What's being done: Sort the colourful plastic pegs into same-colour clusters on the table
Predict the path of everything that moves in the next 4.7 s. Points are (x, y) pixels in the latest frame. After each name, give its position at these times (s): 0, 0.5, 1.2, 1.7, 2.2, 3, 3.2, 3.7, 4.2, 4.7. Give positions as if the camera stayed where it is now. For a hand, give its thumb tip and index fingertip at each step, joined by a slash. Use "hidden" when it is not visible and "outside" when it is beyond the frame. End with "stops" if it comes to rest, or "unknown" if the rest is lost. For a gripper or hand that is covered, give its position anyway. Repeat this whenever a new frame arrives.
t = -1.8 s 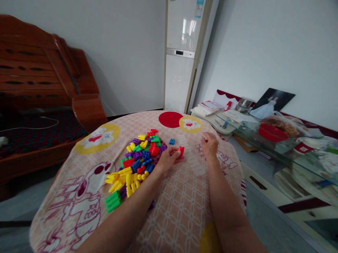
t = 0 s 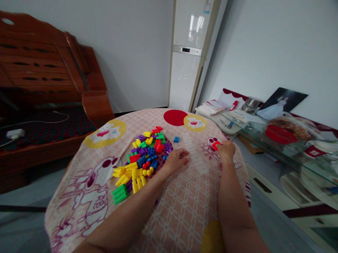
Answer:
red plastic peg: (159, 147) (160, 145) (187, 141) (224, 147) (222, 147) (219, 148) (219, 148) hidden hidden hidden
red plastic peg: hidden hidden hidden hidden hidden (181, 148) (181, 147) (214, 143) (214, 146) (222, 155)
left hand: (188, 158)/(190, 155) (162, 147)/(162, 146) (177, 146)/(175, 145) (152, 143)/(152, 140) (151, 145)/(154, 143) (178, 149)/(180, 149) (179, 150)/(181, 150) (157, 140)/(158, 137) (146, 138)/(146, 136) (150, 142)/(152, 140)
right hand: (217, 144)/(218, 145) (205, 138)/(205, 140) (188, 142)/(187, 141) (228, 144)/(228, 143) unknown

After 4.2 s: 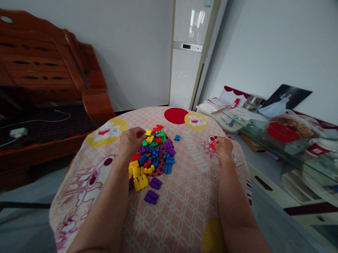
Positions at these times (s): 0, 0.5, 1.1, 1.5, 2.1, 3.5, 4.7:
red plastic peg: (214, 144) (223, 153) (223, 153) (223, 153) (223, 153) (223, 153) hidden
red plastic peg: (158, 128) (158, 128) (158, 128) (161, 127) (163, 152) (168, 149) (212, 143)
left hand: (147, 136)/(146, 135) (150, 140)/(152, 138) (158, 126)/(158, 120) (159, 130)/(162, 126) unknown
right hand: (216, 143)/(215, 143) (205, 138)/(205, 140) (192, 145)/(192, 147) (192, 145)/(192, 147) (192, 145)/(192, 147) (176, 148)/(171, 144) (215, 143)/(215, 143)

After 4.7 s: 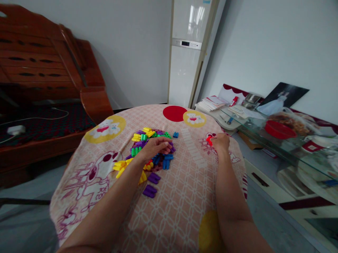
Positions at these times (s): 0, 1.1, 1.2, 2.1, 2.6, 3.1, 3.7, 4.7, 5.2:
red plastic peg: hidden hidden hidden (163, 148) (164, 146) (175, 150) (184, 150) (185, 148) (182, 147)
left hand: (171, 143)/(172, 143) (169, 143)/(171, 142) (169, 142)/(170, 142) (154, 134)/(155, 132) (166, 150)/(165, 147) (174, 148)/(175, 142) (180, 156)/(184, 152) (179, 156)/(182, 153) (179, 156)/(182, 154)
right hand: (212, 140)/(213, 140) (220, 152)/(221, 148) (219, 150)/(220, 148) unknown

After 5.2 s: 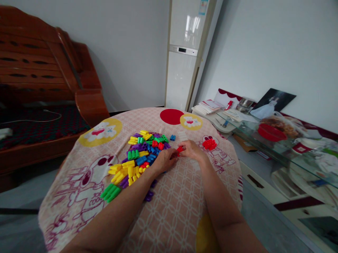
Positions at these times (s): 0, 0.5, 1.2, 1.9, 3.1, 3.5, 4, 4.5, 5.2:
red plastic peg: (180, 150) (180, 150) (187, 142) (207, 143) hidden hidden hidden hidden hidden
red plastic peg: (161, 146) (161, 146) (161, 146) (161, 146) (162, 147) (179, 151) (206, 142) (205, 143) hidden
red plastic peg: (155, 144) (155, 144) (155, 144) (155, 144) (155, 144) (155, 144) (155, 144) (155, 144) (176, 151)
left hand: (176, 159)/(179, 157) (176, 159)/(179, 156) (175, 159)/(179, 154) (175, 159)/(179, 154) (162, 146)/(162, 139) (178, 155)/(183, 146) (175, 151)/(179, 144) (154, 143)/(158, 140) (172, 152)/(175, 151)
right hand: (181, 154)/(179, 152) (182, 153)/(180, 151) (187, 144)/(186, 140) (207, 138)/(207, 140) (180, 148)/(179, 150) (181, 148)/(181, 149) (207, 141)/(206, 141) (205, 144)/(205, 144) (179, 148)/(177, 147)

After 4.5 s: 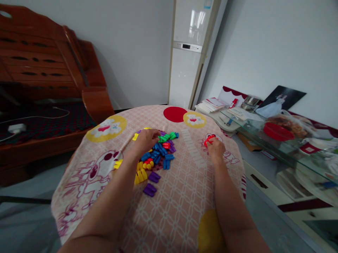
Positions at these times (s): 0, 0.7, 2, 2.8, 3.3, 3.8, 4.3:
red plastic peg: (166, 145) (179, 148) (212, 144) hidden hidden hidden hidden
red plastic peg: (148, 162) (148, 162) (148, 162) (148, 162) (146, 160) (178, 149) (222, 142)
left hand: (157, 140)/(161, 137) (175, 149)/(178, 148) (175, 144)/(177, 144) (152, 159)/(155, 154) (146, 153)/(155, 149) (177, 146)/(179, 142) (174, 141)/(175, 138)
right hand: (208, 142)/(208, 142) (182, 146)/(180, 144) (215, 146)/(211, 145) (201, 143)/(200, 144) (195, 145)/(194, 148) (174, 152)/(174, 150) (218, 142)/(221, 142)

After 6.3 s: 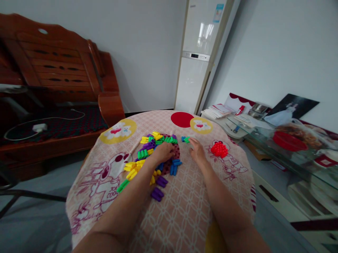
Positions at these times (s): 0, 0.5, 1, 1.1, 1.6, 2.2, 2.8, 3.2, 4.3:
green plastic peg: (187, 140) (198, 144) stops
green plastic peg: (173, 141) (173, 141) (173, 141) (173, 141) (175, 141) (180, 145) (180, 148) (181, 152) (196, 146)
left hand: (173, 153)/(173, 154) (170, 151)/(168, 152) (170, 150)/(169, 152) (170, 149)/(170, 150) (172, 150)/(175, 142) (178, 155)/(182, 157) (174, 150)/(178, 146) (175, 147)/(179, 146) (173, 149)/(175, 148)
right hand: (191, 149)/(186, 140) (197, 147)/(198, 143) (201, 144)/(200, 145) (201, 146)/(200, 148) (198, 144)/(200, 142) (183, 150)/(179, 143) (183, 149)/(179, 148) (181, 150)/(178, 149) (197, 146)/(198, 146)

